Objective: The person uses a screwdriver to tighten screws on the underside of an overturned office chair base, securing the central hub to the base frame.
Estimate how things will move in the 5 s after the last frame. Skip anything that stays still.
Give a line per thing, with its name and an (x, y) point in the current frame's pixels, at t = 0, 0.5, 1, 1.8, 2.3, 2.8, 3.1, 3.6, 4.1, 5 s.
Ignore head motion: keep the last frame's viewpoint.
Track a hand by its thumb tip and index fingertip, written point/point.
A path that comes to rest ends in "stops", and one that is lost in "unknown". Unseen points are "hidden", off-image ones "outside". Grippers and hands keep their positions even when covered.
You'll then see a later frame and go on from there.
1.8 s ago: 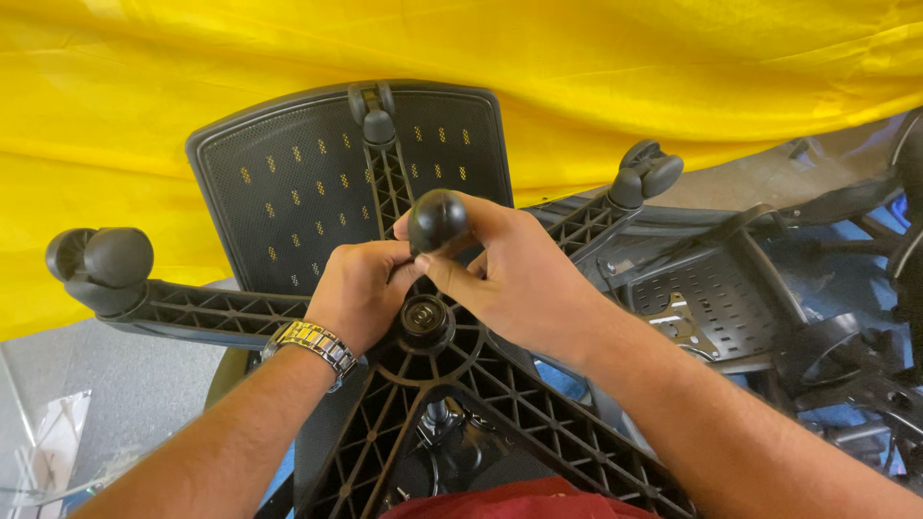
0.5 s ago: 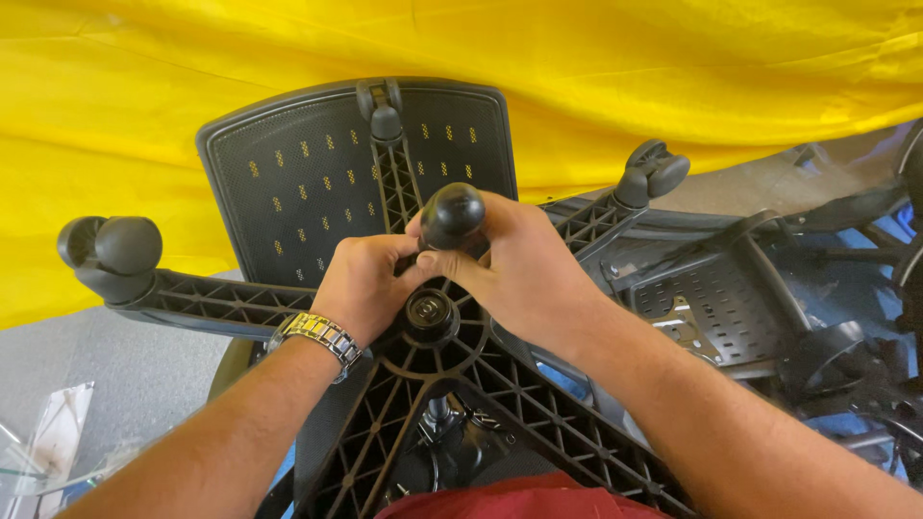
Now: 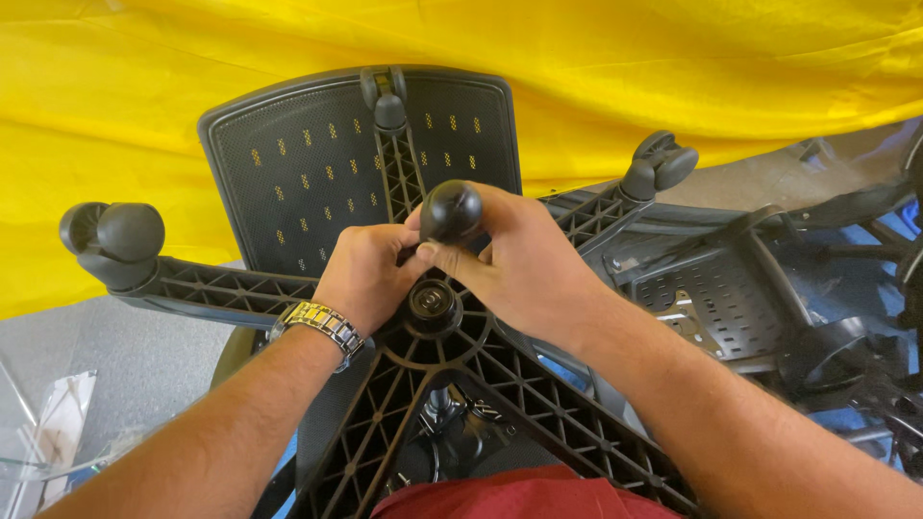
black-handled screwdriver: (446, 221) (450, 213) (455, 212) (457, 227) (464, 232) (476, 232) (482, 222) (469, 237) (484, 253) (483, 256)
left hand: (433, 253)/(430, 241) (439, 254)/(433, 244) (442, 256)/(433, 248) (436, 261)/(436, 252) (435, 260)/(439, 236) (439, 264)/(436, 240) (443, 255)/(443, 238) (445, 261)/(446, 243) (447, 264)/(445, 248) (450, 268)/(445, 250)
right hand: (428, 256)/(422, 225) (432, 253)/(426, 220) (435, 257)/(426, 224) (412, 269)/(428, 235) (423, 273)/(440, 240) (428, 275)/(442, 242) (447, 279)/(437, 244) (433, 277)/(435, 239) (449, 288)/(440, 251) (433, 287)/(439, 253)

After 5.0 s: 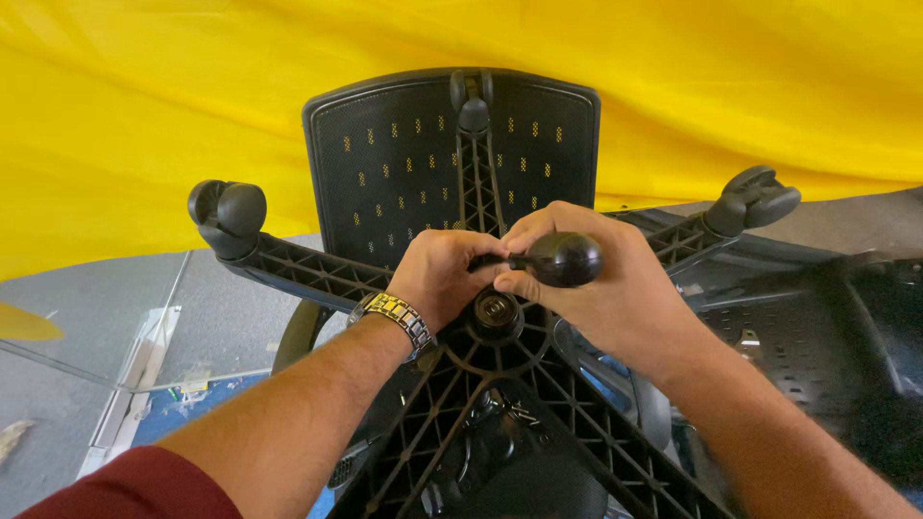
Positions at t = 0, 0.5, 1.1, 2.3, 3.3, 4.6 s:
black-handled screwdriver: (548, 261) (539, 253) (550, 252) (550, 241) (539, 239) (540, 236)
right hand: (496, 285)/(505, 253) (513, 284)/(503, 251) (508, 276)/(494, 248) (510, 277)/(512, 251) (512, 274)/(504, 249) (496, 269)/(511, 241)

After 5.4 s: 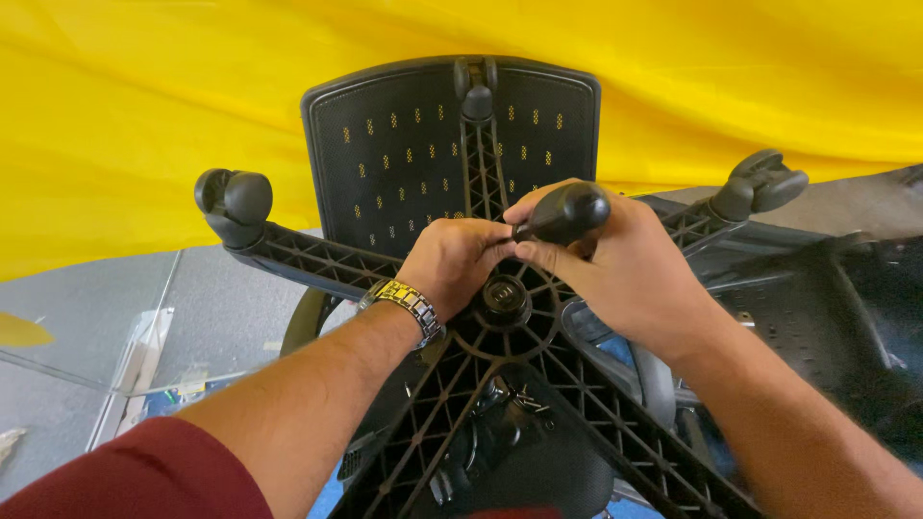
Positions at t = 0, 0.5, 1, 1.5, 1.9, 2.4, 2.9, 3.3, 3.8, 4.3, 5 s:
right hand: (518, 255)/(516, 224) (522, 260)/(524, 230) (525, 247)/(520, 211) (518, 255)/(519, 225) (517, 252)/(516, 218) (512, 263)/(520, 220) (506, 259)/(511, 221) (505, 260)/(528, 226) (507, 257)/(534, 220) (502, 259)/(532, 223) (509, 258)/(508, 219)

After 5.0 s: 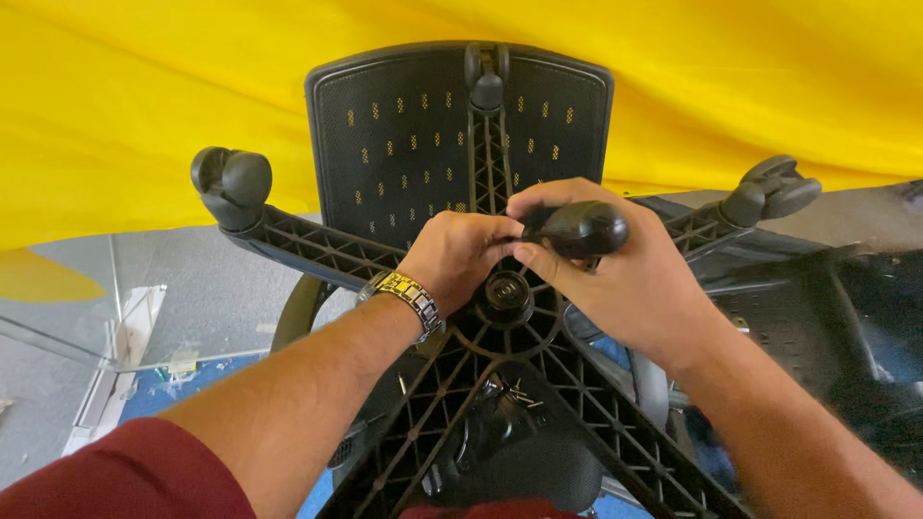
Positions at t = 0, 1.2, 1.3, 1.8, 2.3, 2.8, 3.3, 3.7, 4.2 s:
black-handled screwdriver: (568, 231) (552, 229) (553, 228) (551, 212) (555, 210) (547, 214) (541, 199) (550, 208) (544, 210)
right hand: (519, 257)/(519, 217) (510, 257)/(538, 224) (512, 259)/(524, 217) (521, 252)/(514, 224) (525, 248)/(514, 221) (519, 248)/(508, 217) (513, 244)/(512, 210) (516, 246)/(514, 219) (521, 251)/(514, 223)

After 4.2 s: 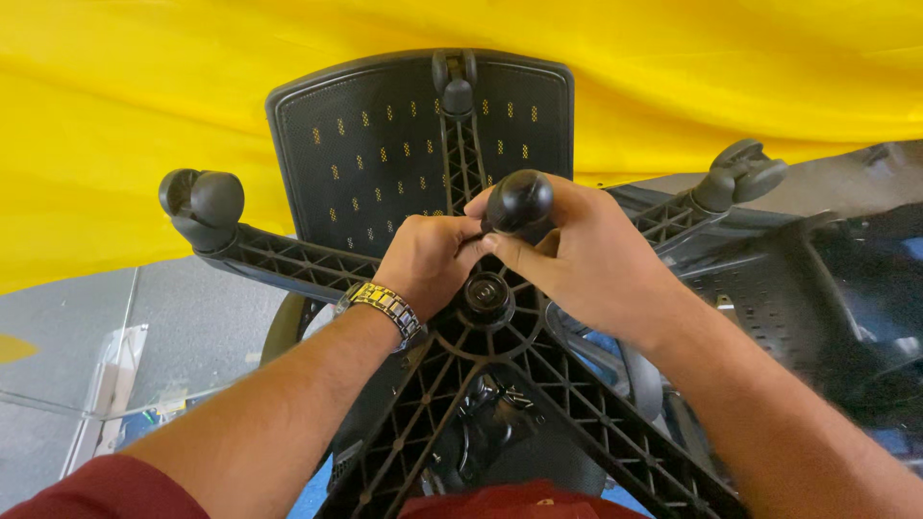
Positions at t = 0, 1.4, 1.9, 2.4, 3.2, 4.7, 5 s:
black-handled screwdriver: (512, 208) (500, 197) (525, 201) (516, 209) (520, 203) (539, 213) (579, 205)
left hand: (491, 243)/(484, 239) (494, 241)/(487, 240) (491, 247)/(492, 232) (493, 246)/(493, 230) (495, 246)/(491, 235) (490, 257)/(486, 220) (484, 251)/(470, 213)
right hand: (494, 249)/(485, 223) (481, 242)/(478, 208) (490, 245)/(492, 214) (478, 248)/(492, 214) (489, 248)/(487, 220) (496, 252)/(501, 224) (516, 235)/(524, 208)

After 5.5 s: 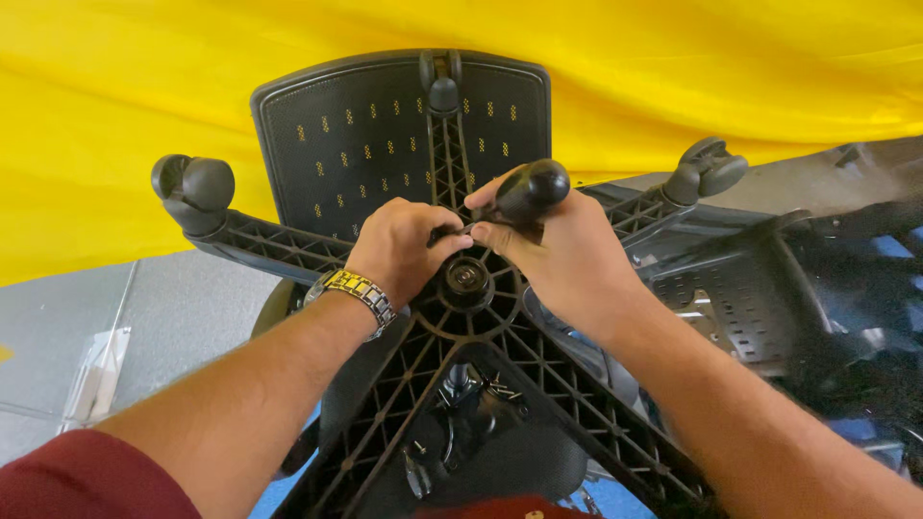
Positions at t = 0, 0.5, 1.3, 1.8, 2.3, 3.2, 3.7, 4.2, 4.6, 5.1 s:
black-handled screwdriver: (519, 199) (476, 196) (487, 220) (536, 226) (529, 222) (503, 279) (521, 332) (520, 226) (520, 242) (522, 262)
black five-leg chair base with casters: (466, 285) (466, 285) (463, 273) (454, 273) (442, 289) (443, 287) (471, 295) (468, 285) (470, 279) (465, 295)
left hand: (469, 245)/(457, 234) (460, 238)/(454, 225) (447, 238)/(449, 217) (434, 243)/(420, 243) (448, 232)/(421, 242) (449, 212)/(352, 171) (512, 283)/(454, 234) (501, 317)/(466, 250) (461, 228)/(452, 216) (459, 222)/(456, 197)
right hand: (481, 234)/(479, 205) (470, 233)/(469, 196) (459, 245)/(461, 218) (496, 253)/(485, 227) (495, 253)/(487, 225) (519, 307)/(513, 286) (549, 350)/(522, 325) (532, 251)/(527, 228) (528, 262)/(534, 245) (530, 286)/(531, 264)

